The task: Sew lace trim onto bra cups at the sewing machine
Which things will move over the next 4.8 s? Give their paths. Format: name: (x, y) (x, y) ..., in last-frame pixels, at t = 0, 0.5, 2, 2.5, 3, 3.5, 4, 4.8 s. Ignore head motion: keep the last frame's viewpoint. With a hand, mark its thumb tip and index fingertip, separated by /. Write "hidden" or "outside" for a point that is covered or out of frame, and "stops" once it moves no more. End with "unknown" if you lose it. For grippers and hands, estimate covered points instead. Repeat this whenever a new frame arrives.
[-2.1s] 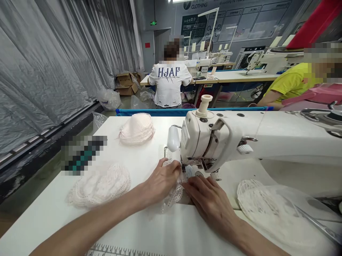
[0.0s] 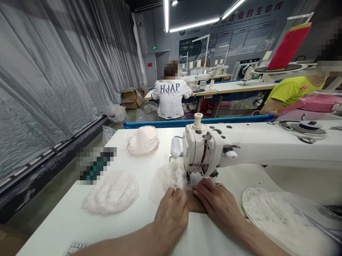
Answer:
white lace and mesh bra cup piece: (172, 178) (179, 236) outside outside outside outside outside outside
right hand: (199, 187)/(195, 189) (194, 204)/(196, 209) outside outside outside outside outside outside

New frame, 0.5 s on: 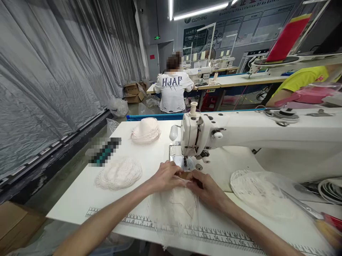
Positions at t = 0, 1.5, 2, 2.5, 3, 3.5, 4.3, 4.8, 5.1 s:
white lace and mesh bra cup piece: (175, 204) outside outside outside outside outside outside outside outside
right hand: (188, 180)/(190, 185) outside outside outside outside outside outside outside outside

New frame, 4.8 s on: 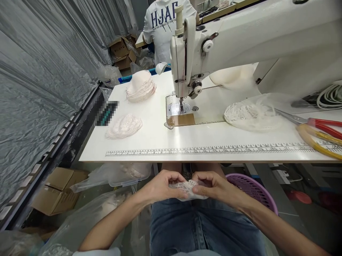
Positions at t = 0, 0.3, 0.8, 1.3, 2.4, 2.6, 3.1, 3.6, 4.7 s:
white lace and mesh bra cup piece: (189, 190) (188, 189) (194, 192) (191, 195) (188, 193) (188, 193) (190, 192) (191, 188) (164, 154)
left hand: (192, 197)/(190, 189) (191, 184)/(188, 188) (188, 187)/(185, 188) (194, 191)/(190, 192) (197, 191)/(191, 187) (197, 190)/(192, 187) (196, 188)/(191, 188) (191, 180)/(189, 184) (172, 133)/(171, 137)
right hand: (192, 190)/(196, 191) (193, 190)/(195, 192) (206, 198)/(207, 202) (195, 187)/(197, 188) (198, 186)/(200, 191) (197, 184)/(201, 188) (195, 188)/(198, 191) (198, 191)/(202, 195) (179, 137)/(184, 142)

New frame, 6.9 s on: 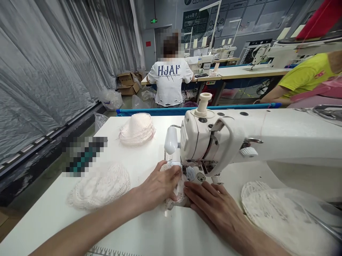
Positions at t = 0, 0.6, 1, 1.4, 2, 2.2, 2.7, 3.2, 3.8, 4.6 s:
white lace and mesh bra cup piece: (175, 191) (174, 182) (174, 175) (171, 172) (168, 168) (153, 190) (151, 241) hidden outside (162, 198)
left hand: (180, 194)/(185, 177) (178, 185)/(183, 178) (174, 189)/(177, 195) (173, 183)/(174, 191) (167, 180)/(168, 174) (154, 208)/(149, 203) outside outside outside (175, 176)/(171, 173)
right hand: (196, 198)/(184, 191) (194, 200)/(185, 188) (195, 201)/(186, 194) (193, 203)/(185, 190) (194, 204)/(186, 191) (186, 223)/(177, 204) outside unknown

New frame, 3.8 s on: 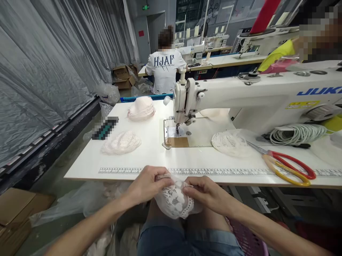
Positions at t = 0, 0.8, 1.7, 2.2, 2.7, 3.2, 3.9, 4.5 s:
white lace and mesh bra cup piece: (176, 199) (164, 143) (164, 138) stops
left hand: (174, 178)/(171, 183) (173, 134)/(170, 132) (176, 140)/(181, 140) (177, 141)/(182, 141) (175, 139)/(179, 146) (176, 142)/(179, 141) (174, 138)/(176, 143) (175, 134)/(177, 138)
right hand: (181, 188)/(188, 199) (186, 140)/(177, 141) (189, 142)/(182, 144) (189, 142)/(182, 145) (189, 143)/(183, 147) (188, 143)/(181, 144) (187, 143)/(182, 144) (186, 145)/(181, 145)

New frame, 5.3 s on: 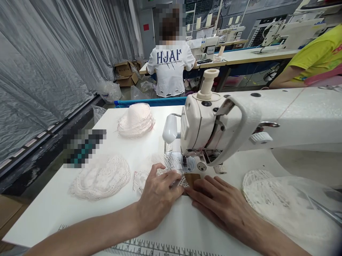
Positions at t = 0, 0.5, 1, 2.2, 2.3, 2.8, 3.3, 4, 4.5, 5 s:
white lace and mesh bra cup piece: (159, 175) (159, 173) (156, 171) (158, 169) (157, 168) (159, 164) (160, 159) (161, 156) (162, 156) (163, 154)
left hand: (181, 184)/(182, 190) (180, 187)/(181, 193) (180, 189)/(181, 195) (180, 181)/(185, 180) (180, 181)/(185, 181) (177, 174)/(185, 176) (179, 171)/(185, 172) (180, 169)/(187, 169) (183, 175)/(188, 176) (181, 169)/(188, 169)
right hand: (198, 196)/(187, 191) (196, 196)/(189, 192) (195, 175)/(182, 162) (201, 188)/(186, 180) (201, 189)/(186, 179) (203, 187)/(187, 180) (203, 185)/(188, 177) (200, 181)/(188, 173) (203, 187)/(189, 182) (197, 183)/(191, 182)

